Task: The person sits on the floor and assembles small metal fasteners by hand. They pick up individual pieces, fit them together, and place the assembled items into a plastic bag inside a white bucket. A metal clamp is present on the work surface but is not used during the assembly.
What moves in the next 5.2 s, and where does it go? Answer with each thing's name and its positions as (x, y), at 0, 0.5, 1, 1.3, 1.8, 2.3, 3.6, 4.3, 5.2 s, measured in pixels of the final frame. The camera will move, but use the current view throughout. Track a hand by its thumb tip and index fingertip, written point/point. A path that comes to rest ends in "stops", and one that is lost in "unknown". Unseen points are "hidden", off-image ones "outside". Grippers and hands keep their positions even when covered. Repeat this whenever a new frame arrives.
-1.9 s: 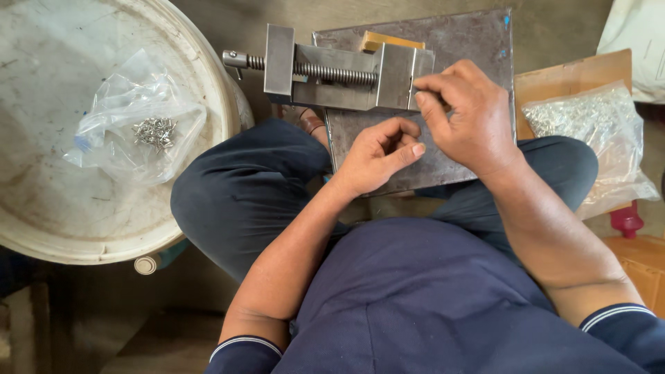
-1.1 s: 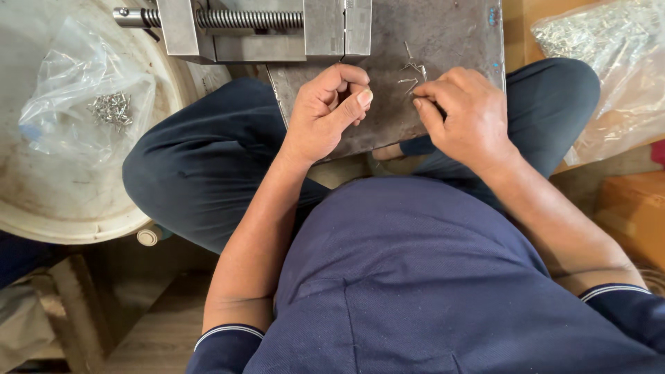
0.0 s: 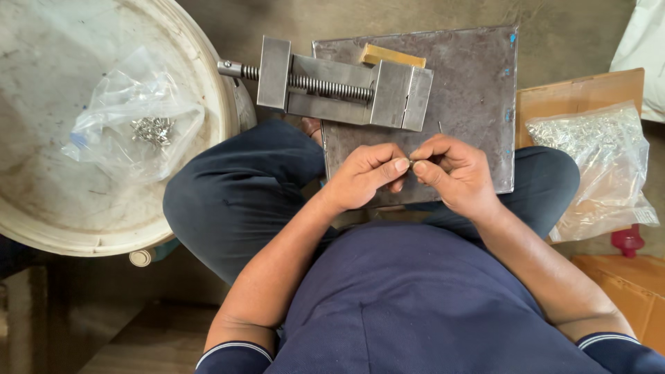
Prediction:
small bent metal pin: (412, 162) (413, 114) (409, 113) (402, 113) (405, 105) (405, 103) (395, 117) hidden hidden
small bent metal pin: hidden hidden hidden hidden hidden hidden hidden (426, 153) (420, 134)
left hand: (403, 163)/(401, 179) (405, 173)/(403, 172) (405, 176)/(404, 169) (406, 177)/(405, 169) (408, 181)/(406, 172) (408, 183)/(406, 174) (404, 179)/(401, 170) (389, 168)/(389, 163) (406, 174)/(402, 181)
right hand: (420, 167)/(419, 158) (427, 114)/(431, 113) (419, 111)/(423, 112) (410, 112)/(413, 113) (414, 104)/(418, 108) (412, 101)/(418, 106) (404, 117)/(406, 114) (435, 161)/(441, 154) (415, 169)/(413, 171)

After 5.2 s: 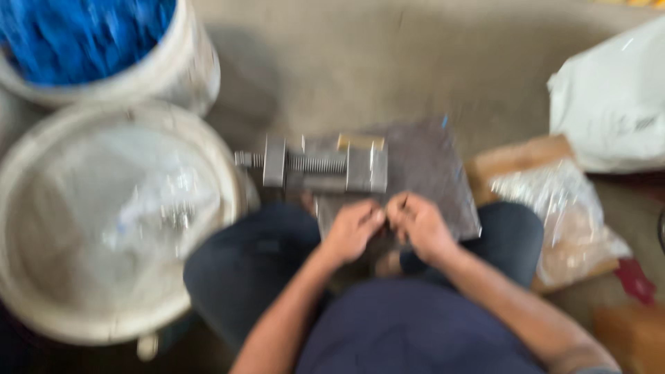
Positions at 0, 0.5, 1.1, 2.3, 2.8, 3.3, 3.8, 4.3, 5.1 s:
small bent metal pin: hidden hidden hidden (403, 196) (388, 200) (377, 166) (370, 168) hidden hidden
small bent metal pin: hidden hidden hidden hidden hidden hidden hidden (409, 181) (389, 203)
left hand: (383, 214)/(381, 221) (381, 207)/(381, 208) (381, 207)/(380, 204) (386, 205)/(381, 202) (382, 204)/(387, 209) (381, 203)/(385, 199) (383, 206)/(384, 201) (380, 204)/(382, 197) (381, 202)/(382, 212)
right hand: (391, 211)/(390, 213) (389, 169)/(392, 168) (408, 171)/(409, 168) (408, 196)/(415, 195) (393, 201)/(395, 195) (388, 166)/(388, 165) (390, 166)/(387, 160) (415, 184)/(415, 179) (395, 201)/(396, 199)

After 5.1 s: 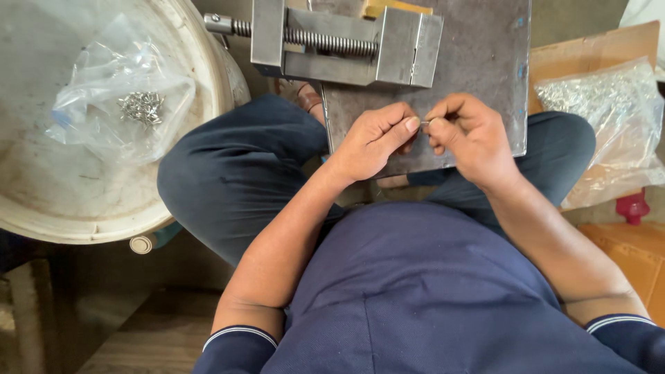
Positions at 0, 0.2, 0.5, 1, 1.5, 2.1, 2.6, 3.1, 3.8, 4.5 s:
small bent metal pin: (425, 123) (431, 104) (421, 71) (414, 75) hidden hidden hidden hidden hidden hidden
small bent metal pin: hidden hidden hidden hidden (450, 103) (443, 114) (428, 134) (422, 139) (422, 70) (408, 80)
left hand: (415, 121)/(413, 134) (412, 120)/(416, 131) (419, 131)/(418, 129) (422, 135)/(419, 130) (417, 130)/(414, 125) (422, 145)/(422, 139) (427, 147)/(427, 149) (427, 146)/(426, 146) (415, 126)/(413, 123) (416, 130)/(411, 126)
right hand: (433, 121)/(434, 118) (434, 104)/(441, 102) (431, 73)/(439, 73) (430, 78)/(432, 75) (458, 103)/(462, 97) (455, 116)/(458, 113) (436, 137)/(432, 139) (433, 139)/(429, 137) (436, 70)/(442, 64) (421, 78)/(423, 71)

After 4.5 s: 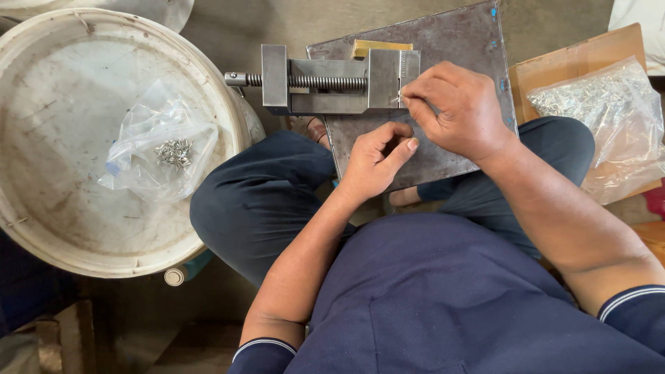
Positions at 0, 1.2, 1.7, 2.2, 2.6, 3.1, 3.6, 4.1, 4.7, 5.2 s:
small bent metal pin: (398, 100) (407, 85) (397, 90) hidden hidden hidden hidden hidden hidden hidden
small bent metal pin: hidden hidden (428, 114) (434, 111) (428, 115) (419, 121) (409, 127) (408, 91) (413, 83) (410, 79)
left hand: (414, 143)/(410, 140) (415, 140)/(409, 136) (412, 137)/(406, 131) (402, 132)/(401, 118) (406, 146)/(404, 137) (408, 158)/(406, 165) (402, 131)/(404, 141) (412, 135)/(409, 135) (416, 136)/(410, 135) (416, 140)/(411, 135)
right hand: (408, 97)/(408, 91) (415, 81)/(420, 83) (438, 80)/(436, 77) (451, 115)/(450, 108) (444, 121)/(452, 118) (418, 158)/(415, 162) (412, 128)/(417, 121) (417, 88)/(426, 88) (419, 80)/(429, 81) (420, 75)/(430, 78)

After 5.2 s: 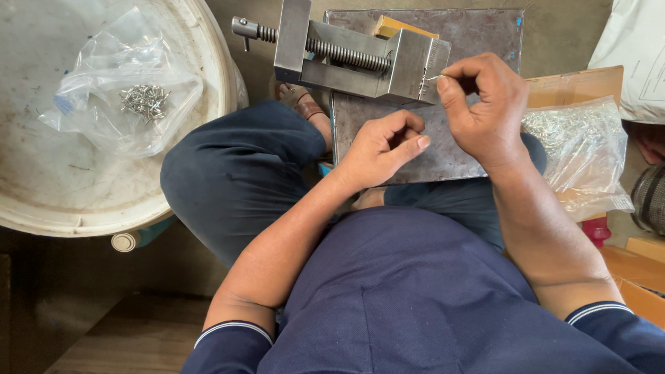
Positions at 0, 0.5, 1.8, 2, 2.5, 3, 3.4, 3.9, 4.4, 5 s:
threaded vise screw with handle: (314, 46) (307, 46) (304, 44) (305, 45) (305, 46) (306, 44) (298, 45) (304, 48) stops
small bent metal pin: (433, 78) (429, 81) (422, 79) (422, 80) (416, 83) (429, 76) (444, 90) (436, 95) (433, 94) (426, 93)
left hand: (428, 142)/(422, 137) (207, 10)/outside (259, 6)/(251, 7) (261, 9)/(254, 12) (265, 7)/(255, 12) (255, 8)/(254, 11) (226, 25)/(211, 29) (227, 23)/(210, 2) (240, 5)/(235, 0) (252, 4)/(244, 17)
right hand: (444, 76)/(454, 81) (438, 80)/(448, 83) (437, 78)/(442, 78) (436, 80)/(440, 81) (430, 87)/(431, 86) (441, 79)/(446, 78) (450, 90)/(460, 93) (444, 95)/(454, 98) (443, 95)/(451, 96) (436, 93)/(444, 95)

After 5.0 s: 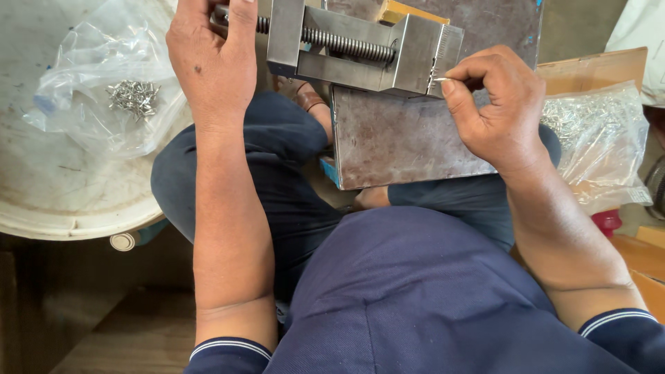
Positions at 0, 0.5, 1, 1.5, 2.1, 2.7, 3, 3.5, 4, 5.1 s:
threaded vise screw with handle: (309, 35) (308, 37) (301, 38) (308, 36) (301, 44) (302, 43) (303, 43) (305, 42) (289, 38) (319, 56)
small bent metal pin: (467, 115) (467, 115) (467, 115) (467, 115) (467, 115) (467, 115) (467, 115) (467, 115) (467, 115) (452, 138)
left hand: outside/(238, 2) outside outside (224, 36)/(202, 15) (209, 7)/outside (223, 5)/(233, 1) (223, 3)/(241, 5) (218, 0)/(236, 28) (220, 10)/(222, 20) (453, 147)/(460, 153)
right hand: (450, 79)/(460, 81) (452, 77)/(459, 78) (452, 78)/(459, 79) (453, 78)/(459, 78) (449, 83)/(456, 82) (442, 83)/(448, 84) (439, 83)/(445, 84) (453, 84)/(449, 75) (486, 120)/(489, 114) (459, 137)/(466, 134)

